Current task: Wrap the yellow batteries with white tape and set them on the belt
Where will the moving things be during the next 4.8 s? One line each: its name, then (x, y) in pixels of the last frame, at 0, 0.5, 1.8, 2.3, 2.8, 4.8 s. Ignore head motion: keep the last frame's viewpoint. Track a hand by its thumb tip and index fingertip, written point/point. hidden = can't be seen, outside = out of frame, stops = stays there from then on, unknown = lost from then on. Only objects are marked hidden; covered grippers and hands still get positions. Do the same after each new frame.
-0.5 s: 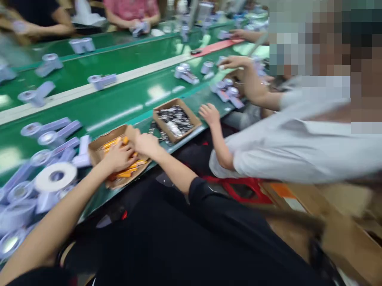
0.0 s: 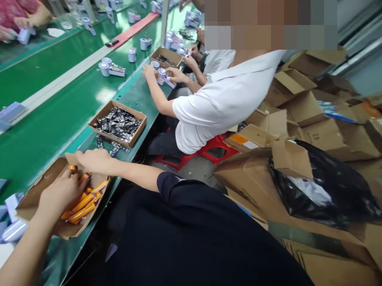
cardboard box of yellow batteries: (64, 197) (73, 195) (86, 200) (83, 201) (91, 194) (63, 204)
white tape roll: outside outside outside outside outside (83, 226)
lavender fan housing: hidden hidden outside (30, 170) (62, 152) (62, 152)
right hand: (84, 163)/(83, 159) (94, 167)/(87, 166) (96, 183)/(90, 178) (96, 186)/(89, 181) (96, 184)/(94, 178) (41, 187)/(59, 170)

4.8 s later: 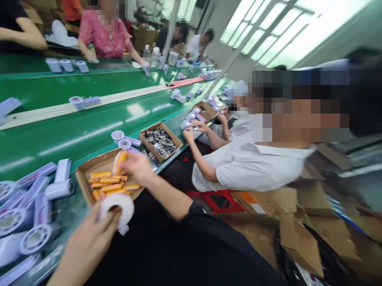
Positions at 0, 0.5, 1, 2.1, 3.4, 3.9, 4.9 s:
white tape roll: (116, 210) (107, 188) (107, 188) (108, 190) (88, 213) (105, 215) (105, 193)
lavender fan housing: (124, 137) (127, 139) (93, 134) (120, 127) stops
lavender fan housing: (128, 147) (128, 147) (128, 147) (128, 147) (128, 147) (128, 147) (138, 150)
yellow battery: (121, 163) (168, 157) (127, 125) (110, 138) stops
yellow battery: hidden hidden hidden hidden (109, 190) (85, 208) (162, 162)
left hand: (106, 230)/(125, 215) (119, 143)/(129, 142) (91, 142)/(93, 143) (112, 187)/(111, 179) (77, 234)/(96, 216) (95, 233)/(100, 229) (134, 152)/(138, 151)
right hand: (117, 162)/(122, 154) (167, 162)/(171, 155) (126, 135)/(126, 124) (124, 165)/(123, 166) (119, 191)/(116, 187) (119, 215)/(125, 209) (163, 168)/(166, 155)

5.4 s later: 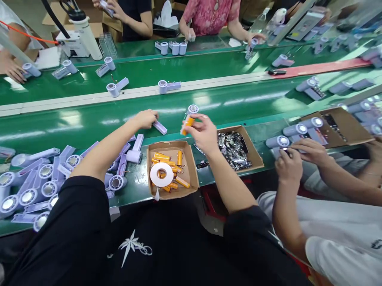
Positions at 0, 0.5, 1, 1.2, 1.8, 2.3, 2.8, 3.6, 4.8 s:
white tape roll: (161, 174) (161, 174) (164, 173) (162, 167) (170, 195) (142, 180) (155, 186) (163, 186) (162, 176)
lavender fan housing: (156, 124) (156, 122) (171, 137) stops
lavender fan housing: hidden hidden hidden hidden hidden hidden hidden (135, 154) (145, 139)
yellow battery: hidden hidden hidden hidden hidden (182, 187) (190, 180) (178, 178) (235, 180)
left hand: (151, 125)/(154, 126) (160, 119)/(162, 118) (158, 185)/(164, 180) (160, 177)/(164, 171) (159, 201)/(163, 188) (143, 191)/(147, 185) (142, 195)/(160, 189) (151, 198)/(169, 195) (143, 137)/(147, 125)
right hand: (183, 127)/(188, 117) (159, 128)/(160, 123) (193, 183)/(189, 183) (181, 189)/(180, 182) (167, 231)/(172, 232) (168, 243)/(170, 241) (178, 184)/(177, 177) (177, 185)/(177, 170) (229, 176)/(237, 162)

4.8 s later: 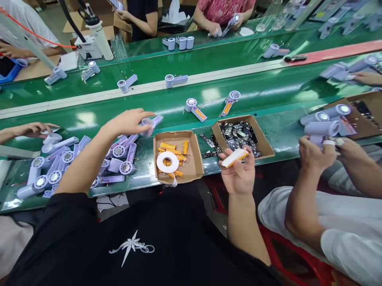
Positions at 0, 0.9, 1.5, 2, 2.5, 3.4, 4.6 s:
white tape roll: (167, 162) (167, 162) (167, 162) (167, 162) (147, 161) (153, 177) (166, 166)
lavender fan housing: (150, 125) (160, 113) (163, 114) (183, 105) stops
yellow battery: (235, 158) (205, 123) (169, 116) (197, 109) stops
yellow battery: hidden hidden hidden hidden hidden (177, 161) (208, 158)
left hand: (150, 126)/(153, 115) (157, 122)/(161, 118) (163, 112)/(165, 110) (170, 152)/(169, 148) (145, 176)/(153, 166) (147, 186)/(156, 182) (139, 167)/(132, 160)
right hand: (231, 159)/(241, 147) (192, 126)/(211, 122) (167, 118)/(167, 113) (179, 141)/(181, 144) (164, 188)/(167, 186) (176, 163)/(171, 161) (201, 161)/(211, 147)

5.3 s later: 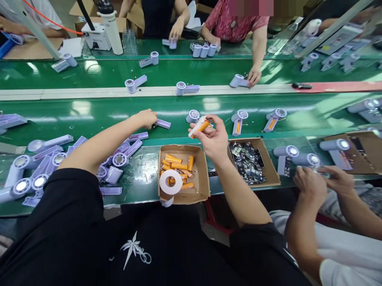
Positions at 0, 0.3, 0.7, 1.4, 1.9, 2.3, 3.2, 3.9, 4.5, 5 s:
white tape roll: (171, 182) (171, 182) (171, 182) (171, 182) (172, 181) (170, 184) (163, 189) (174, 168) stops
lavender fan housing: (156, 122) (160, 123) (162, 122) (186, 123) stops
lavender fan housing: hidden hidden hidden hidden (128, 158) (128, 158) (128, 158) (134, 156) (145, 124) (147, 122)
yellow battery: (199, 127) (175, 118) (168, 125) (194, 127) stops
yellow battery: hidden hidden hidden hidden hidden hidden (187, 208) (233, 183) (189, 129) (151, 124)
left hand: (150, 127)/(154, 125) (154, 126)/(157, 125) (161, 118)/(163, 117) (173, 155)/(176, 146) (170, 190)/(170, 183) (165, 193)/(167, 186) (157, 192)/(168, 192) (156, 149)/(157, 145) (141, 127)/(144, 126) (150, 119)/(151, 118)
right hand: (192, 131)/(201, 115) (171, 123)/(172, 113) (165, 126)/(165, 120) (211, 170)/(207, 175) (168, 199)/(176, 199) (174, 219)/(173, 218) (181, 198)/(178, 180) (223, 173)/(236, 156) (187, 135)/(198, 121) (154, 128)/(152, 122)

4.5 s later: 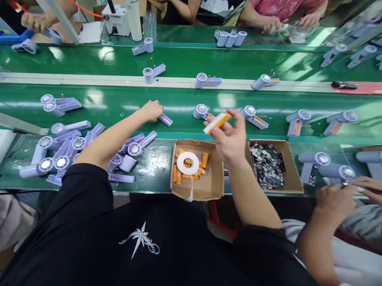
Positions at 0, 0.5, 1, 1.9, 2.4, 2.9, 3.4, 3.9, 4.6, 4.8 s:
white tape roll: (188, 163) (188, 163) (188, 163) (169, 171) (173, 174) (183, 173) stops
lavender fan housing: (160, 116) (164, 114) (191, 117) stops
lavender fan housing: (140, 145) (140, 145) (140, 145) (140, 145) (140, 145) (142, 144) (147, 144) (162, 121) (168, 122) (169, 120)
yellow battery: (217, 122) (168, 116) (198, 123) stops
yellow battery: hidden hidden hidden (204, 163) (196, 171) (260, 177) (245, 185) (199, 129) (175, 124) (177, 124)
left hand: (155, 119)/(158, 118) (164, 111)/(165, 110) (183, 153)/(183, 147) (164, 180)/(173, 176) (175, 189)/(181, 183) (151, 152)/(149, 147) (142, 153)/(148, 145) (162, 122)/(163, 122) (171, 113)/(172, 112) (172, 113)/(173, 111)
right hand: (208, 130)/(221, 115) (168, 121)/(166, 114) (184, 162)/(193, 165) (200, 164)/(196, 152) (199, 174)/(199, 159) (259, 177)/(267, 169) (244, 185)/(253, 177) (196, 130)/(200, 117) (175, 123)/(172, 120) (171, 125)/(172, 123)

